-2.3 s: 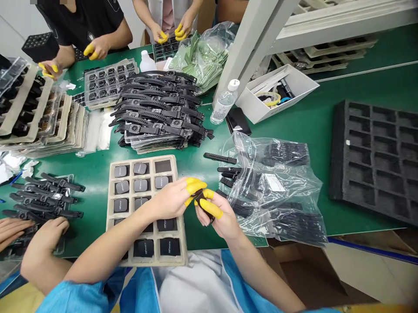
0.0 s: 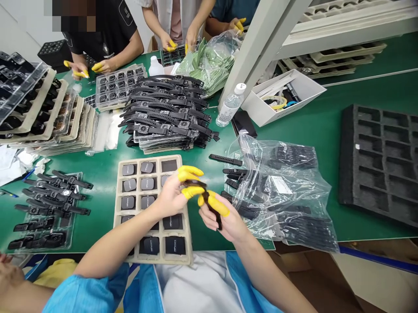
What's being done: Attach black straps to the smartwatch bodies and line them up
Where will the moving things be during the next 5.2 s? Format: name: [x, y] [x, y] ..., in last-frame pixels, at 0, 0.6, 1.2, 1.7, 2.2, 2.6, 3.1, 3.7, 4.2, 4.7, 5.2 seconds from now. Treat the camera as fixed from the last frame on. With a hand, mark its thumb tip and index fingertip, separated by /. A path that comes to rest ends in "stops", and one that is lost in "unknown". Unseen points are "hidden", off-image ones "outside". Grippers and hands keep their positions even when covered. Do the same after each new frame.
square smartwatch body: [191, 183] [201, 189] [204, 191] [203, 191] [169, 162] stops
square smartwatch body: [148, 167] [148, 167] [148, 167] [148, 167] [148, 167] [148, 167] [150, 167] [193, 186] [191, 187] [196, 192] [198, 196]
black watch strap: [213, 209] [208, 199] [209, 197] [215, 199] [184, 166] stops
black watch strap: [225, 160] [225, 160] [225, 160] [225, 160] [225, 160] [223, 157] [240, 159] [203, 204] [201, 197] [203, 202] [207, 208]
left hand: [198, 185]/[197, 180] [192, 191]/[213, 182] [199, 198]/[216, 184] [194, 196]/[213, 185] [143, 156]/[154, 156] [146, 168]/[149, 165] [150, 165]/[150, 162] [186, 189]/[203, 181] [184, 190]/[201, 182] [188, 194]/[207, 183] [194, 203]/[208, 190]
right hand: [208, 197]/[203, 205] [202, 195]/[200, 202] [208, 193]/[209, 201] [205, 199]/[205, 197] [190, 170]/[186, 168] [232, 161]/[230, 157] [238, 159]/[240, 157] [197, 196]/[191, 199] [199, 194]/[196, 200] [202, 193]/[201, 201] [203, 196]/[201, 204]

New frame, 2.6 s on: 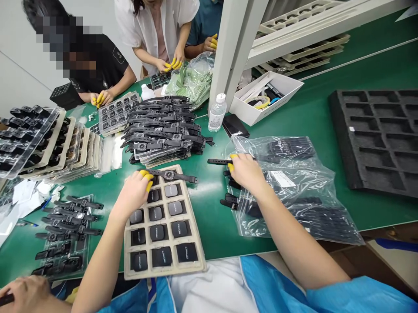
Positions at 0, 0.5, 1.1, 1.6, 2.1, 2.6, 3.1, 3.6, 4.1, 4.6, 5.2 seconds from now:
square smartwatch body: [153, 181] [153, 181] [193, 193] [192, 194] [197, 198] [199, 202] [198, 205] [190, 195] [194, 195] [201, 201] [203, 205]
black watch strap: [221, 162] [234, 162] [202, 208] [200, 201] [203, 205] [207, 212] [218, 225] [210, 217] [197, 211] [202, 205] [207, 208]
left hand: [149, 183]/[152, 179] [153, 178]/[152, 176] [188, 197]/[201, 187] [186, 199]/[200, 188] [190, 201]/[205, 189] [196, 209]/[208, 195] [201, 209]/[205, 204] [196, 199]/[194, 191] [195, 200]/[204, 188] [194, 204]/[211, 192] [201, 214]/[214, 199]
right hand: [230, 165]/[228, 161] [232, 162]/[234, 160] [196, 202]/[193, 205] [199, 199]/[198, 206] [202, 198]/[203, 207] [202, 202]/[204, 210] [209, 202]/[211, 214] [210, 214]/[208, 226] [209, 204]/[208, 211] [204, 204]/[205, 212] [205, 207]/[206, 215]

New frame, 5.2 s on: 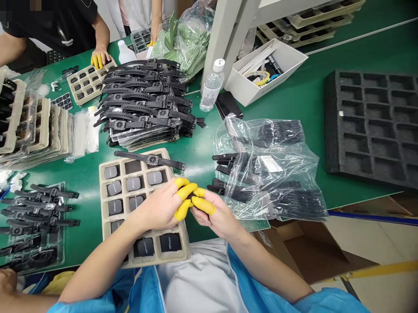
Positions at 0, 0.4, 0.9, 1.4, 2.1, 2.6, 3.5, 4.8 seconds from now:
square smartwatch body: [189, 195] [173, 184] [137, 168] [131, 168] stops
square smartwatch body: [111, 172] [111, 172] hidden hidden [127, 170] [180, 191] stops
black watch strap: [194, 201] [198, 193] [155, 171] [147, 172] stops
black watch strap: hidden hidden [222, 171] [224, 170] [217, 183] [192, 205] [192, 203] [187, 200]
left hand: [187, 204]/[201, 187] [157, 188]/[172, 180] [121, 167]/[128, 169] [114, 168]/[112, 169] [133, 172]/[133, 166] [178, 194]/[191, 182] [179, 199]/[186, 185] [177, 194]/[194, 181]
right hand: [192, 197]/[192, 204] [196, 200]/[193, 197] [225, 174]/[225, 167] [226, 173]/[226, 170] [218, 178]/[212, 177] [187, 198]/[186, 206] [185, 193]/[190, 201] [185, 197]/[186, 205]

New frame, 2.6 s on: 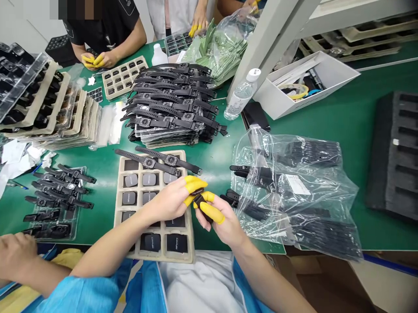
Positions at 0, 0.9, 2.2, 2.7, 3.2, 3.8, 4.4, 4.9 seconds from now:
square smartwatch body: [196, 193] [197, 194] [198, 195] [200, 192] [200, 198] [177, 192] [129, 165] [128, 167]
black watch strap: [205, 210] [207, 207] [202, 203] [203, 199] [204, 203] [198, 201] [147, 167] [146, 168]
left hand: [193, 196]/[208, 187] [192, 201]/[201, 188] [191, 195]/[211, 186] [193, 197]/[211, 184] [196, 205]/[208, 194] [156, 189]/[159, 194] [120, 164]/[122, 164] [119, 163]/[118, 164]
right hand: [202, 201]/[198, 209] [200, 196]/[203, 205] [200, 200]/[198, 208] [205, 195]/[204, 203] [204, 198]/[205, 208] [208, 208]/[204, 202] [236, 198]/[235, 196] [241, 197]/[236, 199]

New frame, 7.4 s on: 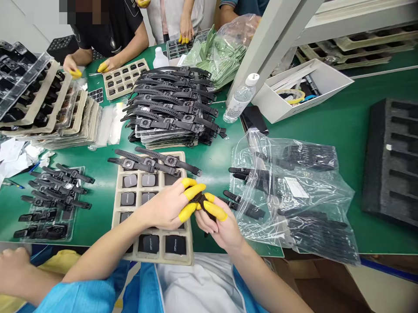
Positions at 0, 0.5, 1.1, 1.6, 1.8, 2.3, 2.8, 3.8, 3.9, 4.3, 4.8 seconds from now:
square smartwatch body: [198, 198] [196, 196] [167, 173] [196, 198] [198, 199] [198, 202] [174, 182] [170, 179] stops
square smartwatch body: [148, 180] [148, 180] [148, 180] [148, 180] [148, 180] [148, 180] [148, 180] [148, 180] [148, 180] [152, 179] [186, 188]
black watch strap: [208, 214] [207, 213] [185, 199] [203, 212] [204, 211] [203, 210] [199, 197] [192, 190] stops
black watch strap: hidden hidden hidden hidden hidden hidden hidden [231, 194] [231, 194] [234, 186] [199, 206]
left hand: [193, 203]/[208, 190] [193, 204]/[204, 190] [175, 173]/[176, 163] [189, 199]/[207, 189] [191, 201]/[209, 188] [194, 207]/[206, 195] [157, 184]/[173, 176] [147, 186]/[150, 181] [148, 185]/[148, 182] [147, 182]/[144, 184] [189, 193]/[191, 187]
right hand: [204, 201]/[203, 212] [204, 200]/[203, 211] [202, 199]/[202, 203] [199, 202]/[199, 209] [202, 199]/[200, 207] [200, 201]/[197, 207] [205, 200]/[201, 199] [235, 192]/[234, 187] [237, 196]/[234, 191] [238, 188]/[231, 185] [201, 229]/[203, 209]

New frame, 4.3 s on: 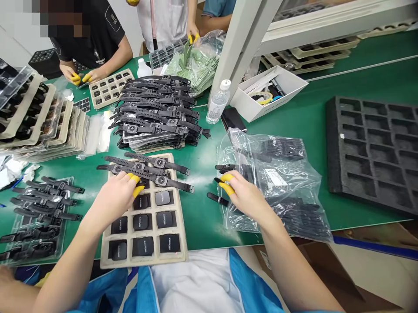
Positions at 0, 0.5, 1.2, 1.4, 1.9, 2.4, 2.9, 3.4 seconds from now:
square smartwatch body: [143, 183] [173, 187] [176, 193] [177, 192] [177, 193] [178, 195] [176, 196] [154, 184]
black watch strap: [221, 182] [187, 202] [191, 212] [192, 212] [194, 210] [194, 211] [193, 212] [187, 207]
left hand: [138, 186]/[135, 189] [178, 191]/[180, 186] [174, 196]/[188, 185] [175, 197]/[188, 186] [177, 203]/[191, 185] [176, 203]/[189, 188] [177, 203]/[188, 191] [164, 187]/[165, 181]
right hand: [224, 184]/[218, 182] [189, 223]/[191, 205] [183, 201]/[181, 209] [185, 199]/[180, 207] [187, 197]/[185, 208] [187, 198]/[186, 210] [186, 199]/[184, 210] [181, 200]/[178, 209]

